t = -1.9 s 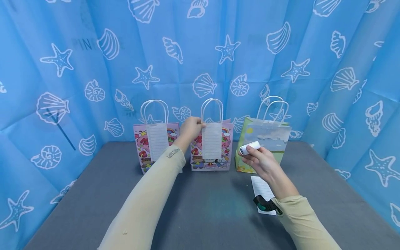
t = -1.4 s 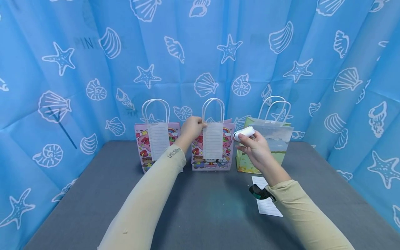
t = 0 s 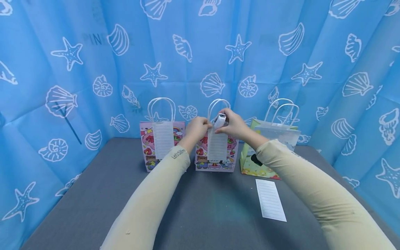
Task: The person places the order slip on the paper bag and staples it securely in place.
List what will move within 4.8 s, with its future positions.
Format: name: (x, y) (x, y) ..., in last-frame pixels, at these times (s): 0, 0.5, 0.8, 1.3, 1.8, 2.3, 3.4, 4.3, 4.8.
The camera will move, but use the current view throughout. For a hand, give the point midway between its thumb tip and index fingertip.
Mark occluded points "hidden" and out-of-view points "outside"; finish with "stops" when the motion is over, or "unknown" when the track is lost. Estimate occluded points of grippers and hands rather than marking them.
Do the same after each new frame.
small white stapler: (219, 122) (218, 122) (217, 123) (218, 123) (218, 124) (218, 123) (254, 116) (294, 137) (310, 147)
left hand: (216, 126) (216, 126) (216, 126) (216, 126) (216, 127) (217, 126) (217, 119) (206, 122) (200, 130)
right hand: (221, 124) (218, 125) (218, 126) (219, 127) (218, 127) (218, 128) (251, 116) (292, 132) (307, 142)

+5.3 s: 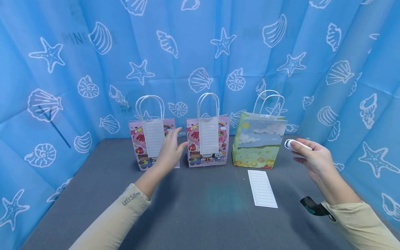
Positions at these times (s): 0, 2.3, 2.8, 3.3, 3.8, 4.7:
small white stapler: (298, 147) hidden hidden (295, 178) stops
left hand: (188, 134) (190, 154) (193, 157) (202, 162) (214, 167) (235, 175)

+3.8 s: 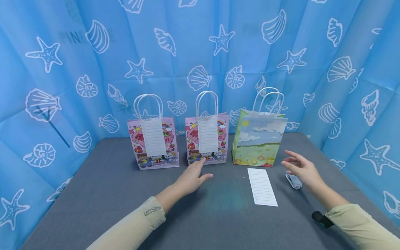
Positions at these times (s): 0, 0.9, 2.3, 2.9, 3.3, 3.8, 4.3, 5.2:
white lined order slip: (262, 186) (262, 186) (262, 186) (262, 187) (263, 187) (257, 185) (258, 179) (262, 167)
left hand: (213, 166) (235, 173) (254, 174) (256, 176) (258, 176) (257, 171) (255, 167) (259, 157)
right hand: (287, 157) (274, 171) (270, 174) (268, 177) (268, 178) (268, 178) (273, 164) (276, 151)

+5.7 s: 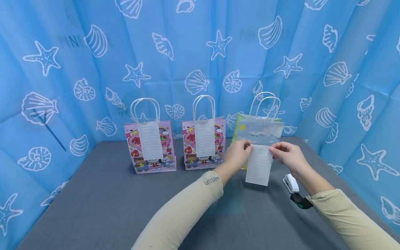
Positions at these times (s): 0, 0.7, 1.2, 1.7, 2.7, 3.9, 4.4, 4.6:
white lined order slip: (259, 165) (259, 148) (261, 142) stops
left hand: (257, 145) (256, 130) (254, 115) (257, 124) stops
right hand: (272, 148) (275, 133) (277, 128) (276, 125) (269, 125) unknown

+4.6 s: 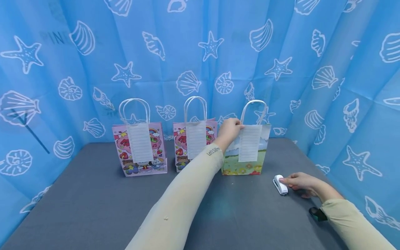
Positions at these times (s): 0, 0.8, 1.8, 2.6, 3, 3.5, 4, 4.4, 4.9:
small white stapler: (281, 185) (279, 185) (279, 166) (285, 157) (281, 154) (285, 145) (278, 140) (272, 130) (259, 127)
right hand: (288, 180) (284, 184) (281, 169) (284, 154) (284, 151) (290, 141) (279, 138) (272, 129) (260, 127)

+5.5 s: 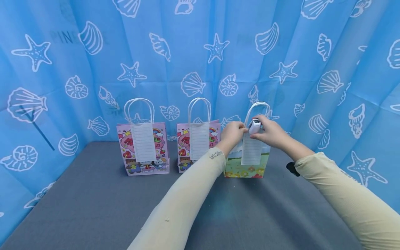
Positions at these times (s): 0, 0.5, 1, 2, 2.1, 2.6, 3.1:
small white stapler: (255, 126) (253, 128) (254, 127) (255, 127) (253, 127) (272, 119) (291, 132)
left hand: (251, 131) (251, 131) (251, 131) (250, 131) (250, 131) (251, 126) (247, 124)
right hand: (255, 127) (253, 131) (253, 131) (253, 131) (253, 130) (270, 120) (288, 128)

